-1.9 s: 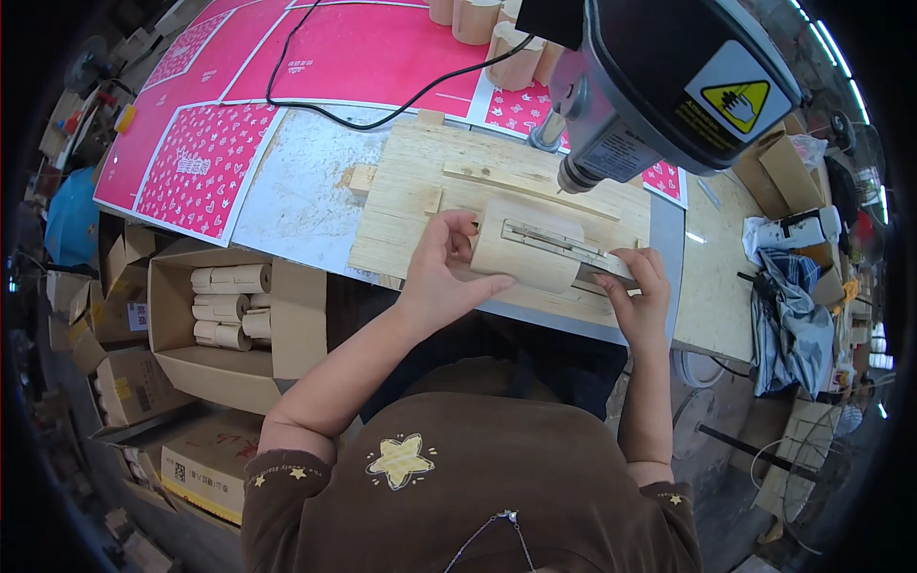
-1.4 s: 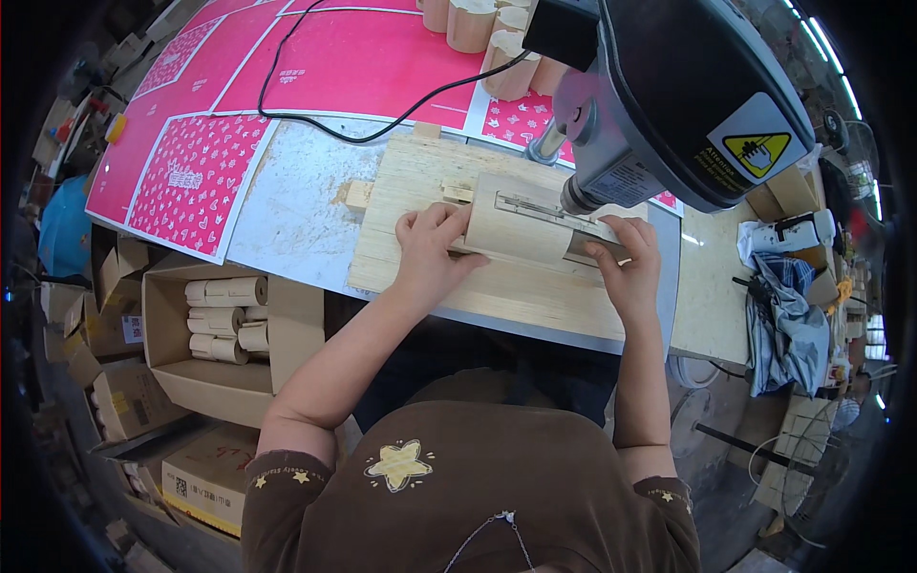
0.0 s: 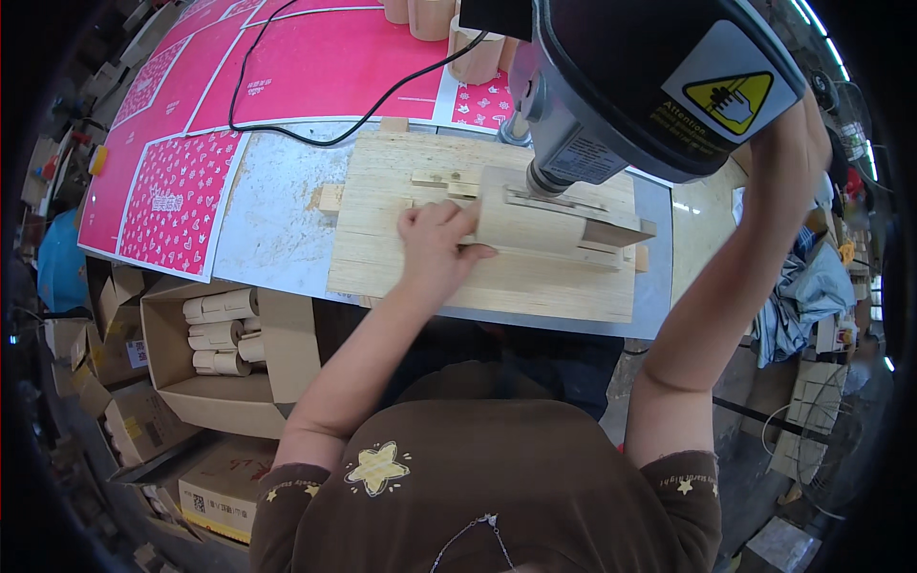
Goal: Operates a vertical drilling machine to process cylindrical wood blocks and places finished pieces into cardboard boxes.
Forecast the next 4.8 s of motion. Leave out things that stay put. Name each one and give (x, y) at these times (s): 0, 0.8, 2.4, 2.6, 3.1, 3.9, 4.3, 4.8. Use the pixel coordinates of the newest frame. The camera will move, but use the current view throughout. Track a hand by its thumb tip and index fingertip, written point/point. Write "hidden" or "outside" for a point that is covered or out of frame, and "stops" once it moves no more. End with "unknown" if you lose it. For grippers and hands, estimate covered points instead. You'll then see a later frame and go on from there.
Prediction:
grooved cylindrical wood block: (530, 213) (530, 213) (353, 248) (418, 258) (494, 258) (502, 214) (487, 200) (511, 202)
sliding wooden jig with guide arm: (599, 236) (597, 235) (553, 267) (544, 264) (564, 266) (573, 235) (563, 219) (581, 228)
left hand: (485, 250)/(479, 211) (486, 253)/(482, 211) (321, 255)/(317, 258) (388, 235)/(373, 257) (445, 207)/(444, 247) (462, 258)/(455, 209) (449, 246)/(438, 205) (478, 243)/(468, 192)
right hand: (787, 98)/(765, 76) (630, 250)/(624, 233) (599, 279)/(608, 258) (585, 271)/(591, 244) (577, 267)/(583, 237) (610, 217)/(626, 181) (746, 64)/(746, 32) (630, 228)/(621, 227)

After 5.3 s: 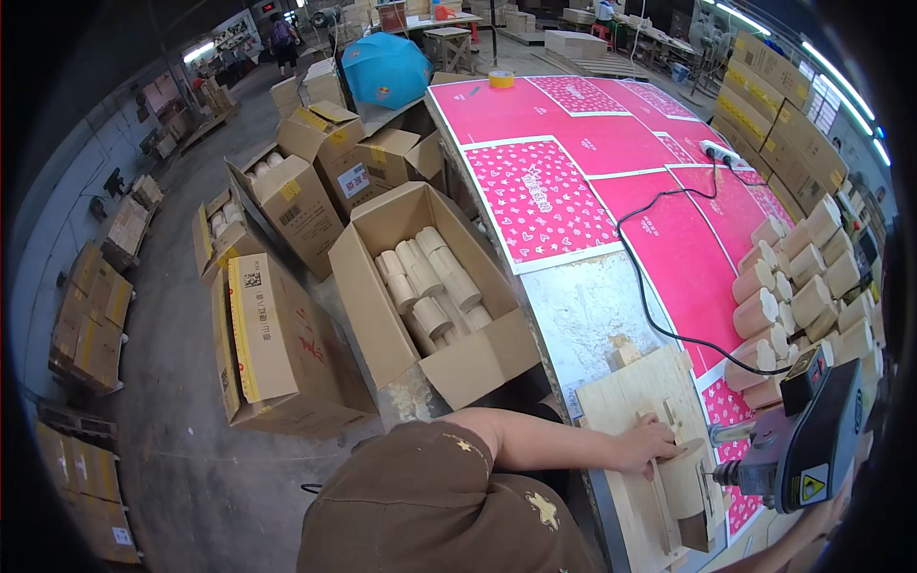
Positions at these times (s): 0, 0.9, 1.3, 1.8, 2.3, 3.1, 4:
grooved cylindrical wood block: (685, 480) (688, 485) (690, 486) (668, 445) (643, 437) (676, 462) (673, 460)
sliding wooden jig with guide arm: (691, 529) (691, 533) (692, 538) (683, 503) (660, 509) (685, 505) (681, 510)
left hand: (643, 479)/(677, 453) (647, 483)/(683, 459) (650, 493)/(673, 467) (642, 445)/(651, 424) (658, 409)/(634, 412) (634, 461)/(667, 433) (632, 456)/(665, 436)

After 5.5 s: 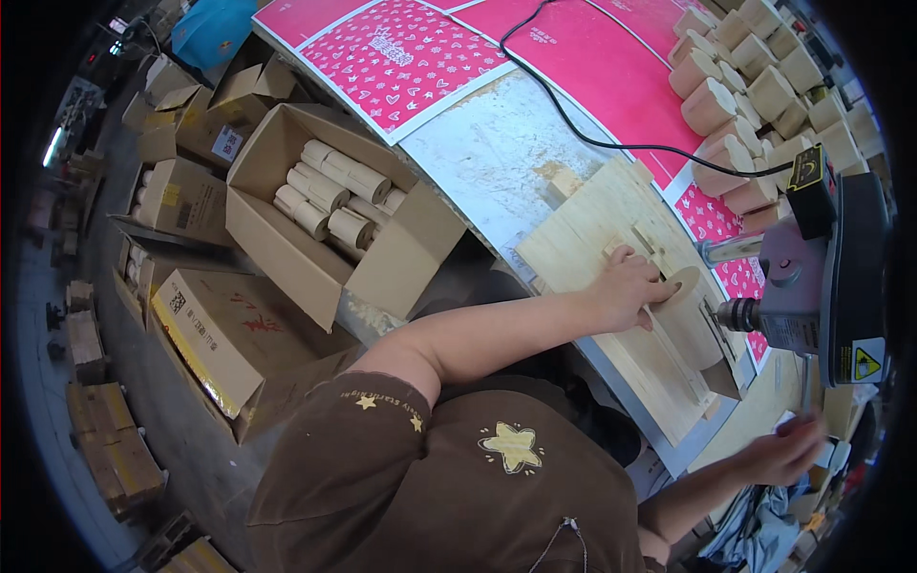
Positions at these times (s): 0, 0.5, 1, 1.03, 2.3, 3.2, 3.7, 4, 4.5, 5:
grooved cylindrical wood block: (693, 318) (721, 322) (659, 262) (656, 260) (290, 207) (311, 217) (328, 201) (316, 211) stops
sliding wooden jig with guide arm: (714, 375) (708, 362) (662, 364) (663, 361) (688, 365) (699, 364) (697, 368) (676, 345) (668, 351) (668, 351)
drill press feed lever with red knob: (805, 393) hidden hidden hidden hidden hidden hidden hidden (870, 343) (870, 343)
left hand: (643, 331)/(669, 290) (644, 319)/(657, 286) (581, 214)/(573, 211) (576, 211)/(569, 210) (324, 248)/(340, 244) (343, 265)/(357, 260) (341, 243)/(360, 239) (314, 219)/(332, 223) (341, 148)/(333, 143) (334, 196)/(320, 187)
right hand: (808, 424)/(812, 411) (731, 364)/(751, 345) (691, 396)/(706, 384) (690, 394)/(706, 381) (717, 403)/(734, 394) (721, 402)/(739, 394) (719, 418)/(729, 407) (695, 399)/(711, 386) (806, 277)/(814, 270) (751, 226)/(767, 208)

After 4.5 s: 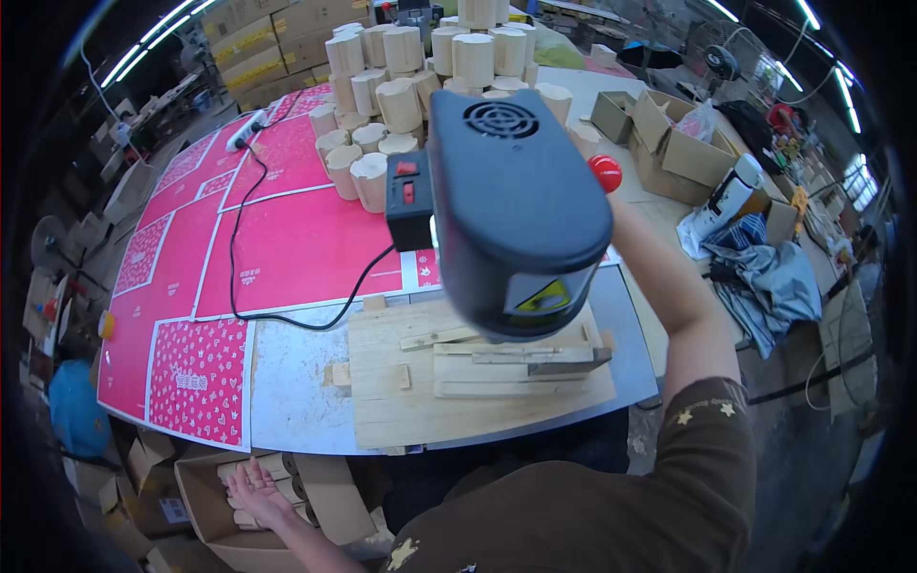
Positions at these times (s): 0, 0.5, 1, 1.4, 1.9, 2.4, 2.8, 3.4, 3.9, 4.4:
grooved cylindrical wood block: hidden hidden hidden (718, 319) (386, 456) (446, 409) (454, 398) (487, 349) (471, 350) (475, 350)
sliding wooden jig with guide arm: (527, 367) (527, 367) (527, 367) (527, 367) (527, 367) (528, 365) (533, 369) (547, 340) stops
drill press feed lever with red knob: (605, 176) (605, 176) (605, 176) (605, 176) hidden hidden hidden hidden hidden (610, 305)
left hand: (232, 476)/(227, 473) (260, 507)/(250, 506) (251, 473)/(233, 470) (496, 511)/(460, 450) (368, 476)/(316, 429) (432, 430)/(393, 389) (435, 418)/(396, 371) (474, 401)/(446, 358) (451, 393)/(433, 358) (454, 392)/(436, 357)
right hand: (549, 189)/(550, 173) (477, 224)/(471, 196) (492, 222)/(476, 193) (714, 373)/(767, 284) outside/(521, 559) (571, 349)/(564, 328) (574, 359)/(571, 339) (554, 338)/(559, 316) (614, 241)/(619, 202) (635, 306)/(624, 300)

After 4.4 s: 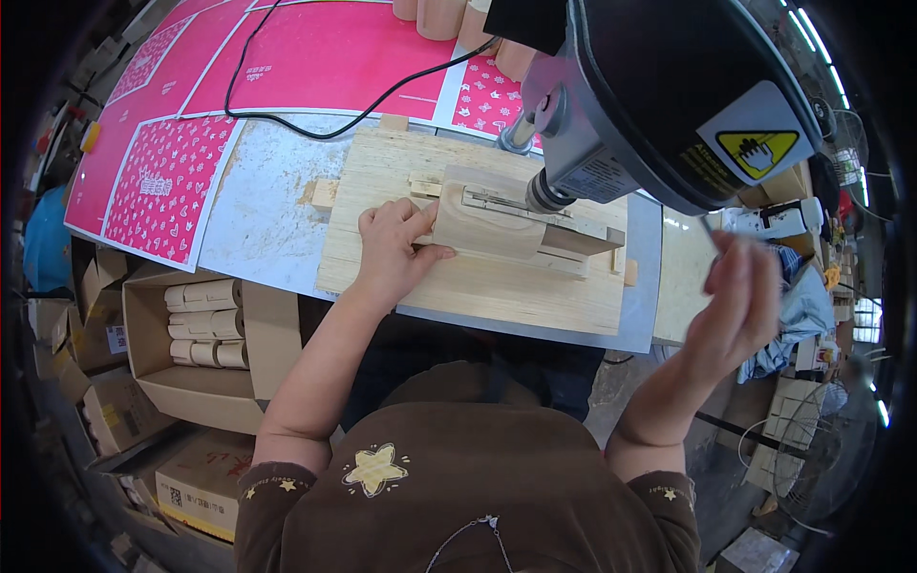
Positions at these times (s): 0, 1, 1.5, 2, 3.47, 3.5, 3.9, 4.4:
grooved cylindrical wood block: (490, 215) (519, 222) (520, 223) (516, 220) (525, 243) (523, 237) (491, 216) (489, 214)
sliding wooden jig with guide arm: (562, 242) (581, 245) (577, 246) (580, 242) (587, 263) (586, 259) (558, 235) (561, 239)
drill press feed lever with red knob: (709, 229) (661, 224) (641, 223) hidden hidden hidden hidden hidden
left hand: (447, 255)/(443, 207) (475, 259)/(472, 214) (478, 261)/(474, 214) (483, 257)/(470, 217) (489, 286)/(469, 245) (488, 286)/(467, 237) (454, 260)/(444, 205) (445, 255)/(443, 205)
right hand: (734, 246)/(719, 233) (766, 124)/(752, 121) (607, 252)/(609, 239) (736, 96)/(723, 79) (591, 268)/(605, 246) (593, 263)/(607, 242) (565, 239)/(579, 211) (767, 76)/(745, 56)

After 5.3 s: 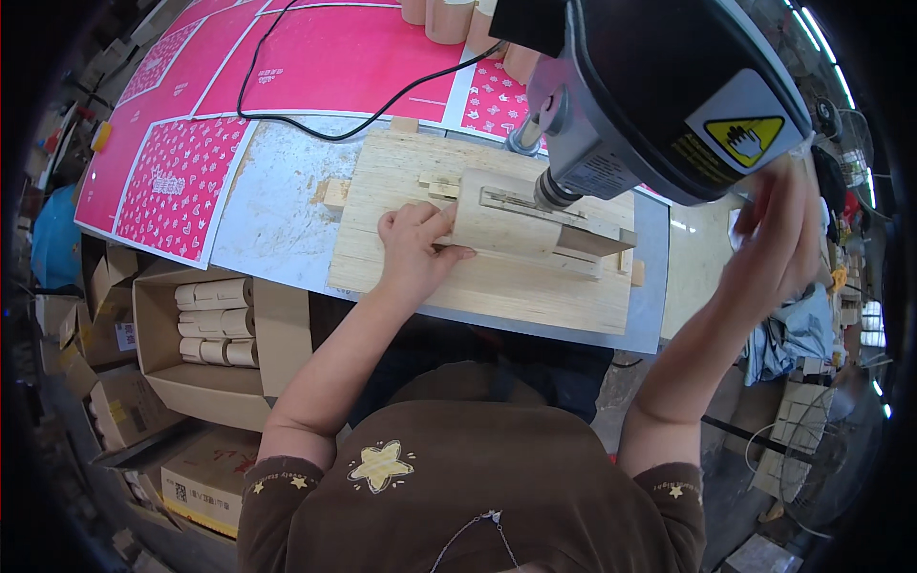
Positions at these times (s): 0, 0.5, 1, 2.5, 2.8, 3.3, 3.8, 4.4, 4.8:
grooved cylindrical wood block: (507, 216) (533, 222) (533, 222) (484, 273) (528, 229) (498, 213) (497, 214) (495, 215) (532, 221)
sliding wooden jig with guide arm: (576, 244) (599, 247) (598, 248) (553, 284) (591, 255) (569, 239) (568, 241) (569, 242) (595, 247)
drill press feed lever with red knob: hidden (691, 222) (684, 229) hidden hidden hidden hidden (709, 221) (678, 222)
left hand: (464, 255)/(462, 216) (490, 259)/(486, 214) (487, 257)/(485, 217) (450, 267)/(432, 278) (486, 293)/(473, 239) (455, 253)/(451, 200) (452, 254)/(449, 204) (455, 256)/(452, 207) (486, 258)/(482, 212)
right hand: (779, 171)/(760, 158) (709, 256)/(694, 245) (690, 258)/(682, 237) (571, 285)/(577, 262) (605, 258)/(616, 234) (633, 217)/(668, 169) (765, 200)/(749, 190) (735, 238)/(715, 228) (778, 111)/(759, 107)

